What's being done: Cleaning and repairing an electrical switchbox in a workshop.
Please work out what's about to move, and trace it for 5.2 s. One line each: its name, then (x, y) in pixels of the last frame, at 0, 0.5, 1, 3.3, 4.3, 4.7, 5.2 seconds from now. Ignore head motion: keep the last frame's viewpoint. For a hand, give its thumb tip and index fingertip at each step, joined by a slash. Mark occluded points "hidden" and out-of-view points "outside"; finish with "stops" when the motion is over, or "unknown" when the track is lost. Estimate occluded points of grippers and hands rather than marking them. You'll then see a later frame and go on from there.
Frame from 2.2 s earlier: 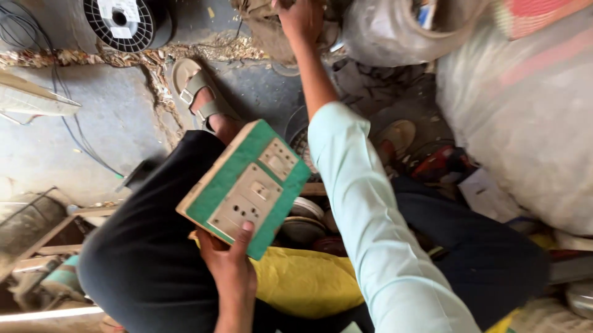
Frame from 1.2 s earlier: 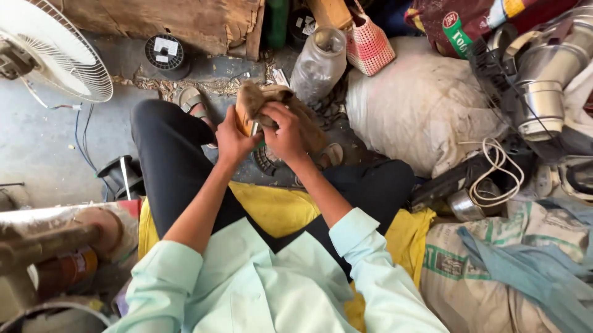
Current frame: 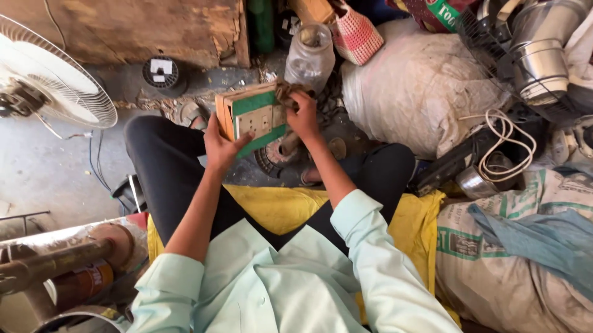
green-faced wooden switchbox: (252, 117) (245, 111) (239, 110) (174, 90) (184, 86) (192, 84) (237, 89)
brown cleaning rag: (291, 97) (283, 88) (284, 94) (264, 57) (258, 59) stops
left hand: (252, 131)/(230, 111) (247, 123)/(225, 107) (239, 119)/(221, 105) (177, 92)/(158, 94) (188, 95)/(169, 97) (190, 96)/(175, 92) (206, 101)/(214, 84)
right hand: (286, 106)/(282, 93) (281, 102)/(276, 92) (270, 121)/(266, 111) (272, 17)/(276, 11) (314, 103)/(311, 101) (315, 15)/(314, 15) (314, 116)/(322, 107)

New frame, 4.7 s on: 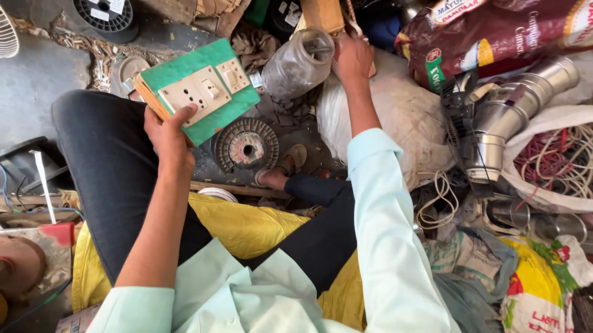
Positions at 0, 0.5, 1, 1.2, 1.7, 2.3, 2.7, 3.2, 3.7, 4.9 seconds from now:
green-faced wooden switchbox: (197, 91) (264, 123) (282, 152) (280, 153) (290, 156) (277, 148) (276, 150) (274, 147) (274, 149) (279, 146)
left hand: (193, 107)/(170, 92) (226, 133)/(232, 106) (258, 162)/(257, 129) (258, 162)/(257, 128) (273, 168)/(268, 132) (267, 167)/(263, 135) (267, 164)/(263, 132) (263, 162)/(257, 132) (268, 163)/(261, 133) (272, 159)/(265, 129)
right hand: (344, 42)/(342, 41) (323, 158)/(330, 147) (305, 160)/(322, 138) (305, 162)/(320, 137) (289, 166)/(323, 140) (288, 159)/(312, 136) (285, 166)/(315, 135) (282, 166)/(315, 133) (287, 158)/(310, 132) (295, 151)/(312, 132)

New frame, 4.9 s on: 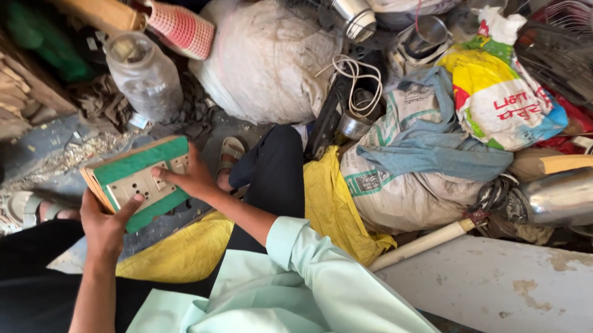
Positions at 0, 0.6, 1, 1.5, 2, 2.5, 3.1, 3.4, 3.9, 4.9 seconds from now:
green-faced wooden switchbox: (142, 181) (166, 165) (133, 203) (132, 212) (136, 202) (161, 162) (126, 237) (129, 239) (145, 221) (167, 218)
left hand: (138, 198)/(111, 181) (126, 191)/(113, 173) (12, 225)/(65, 180) outside/(29, 199) outside/(44, 192) (97, 210)/(94, 179) outside/(39, 221) outside/(54, 217) outside/(65, 204) outside/(33, 214)
right hand: (155, 173)/(175, 141) (200, 146)/(191, 148) (156, 243)/(144, 226) (158, 246)/(145, 253) (158, 246)/(147, 220) (186, 182)/(183, 159) (150, 293)/(126, 278) (150, 294)/(125, 282) (162, 253)/(155, 237) (168, 221)/(157, 202)

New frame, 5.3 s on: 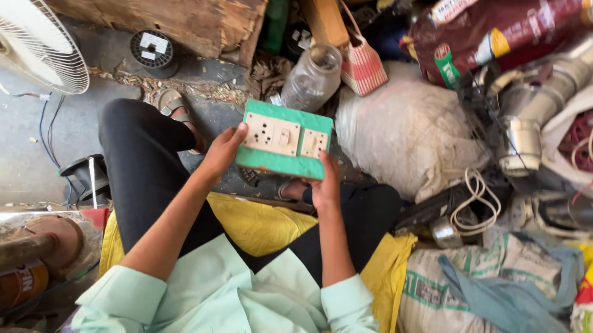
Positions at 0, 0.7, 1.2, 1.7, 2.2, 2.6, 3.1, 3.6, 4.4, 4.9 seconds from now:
green-faced wooden switchbox: (284, 140) (79, 199) outside outside outside outside hidden hidden hidden hidden
left hand: (238, 123)/(247, 132) outside/(22, 289) outside outside outside outside (280, 127)/(281, 128) (308, 151)/(308, 141) (273, 137)/(267, 130) (262, 141)/(261, 137)
right hand: (323, 155)/(314, 150) (282, 112)/(276, 116) (280, 124)/(271, 128) (282, 124)/(273, 128) (291, 123)/(279, 129) (321, 126)/(287, 130) (314, 159)/(303, 134) (320, 152)/(298, 148) (304, 151)/(280, 140) (280, 151)/(261, 148)

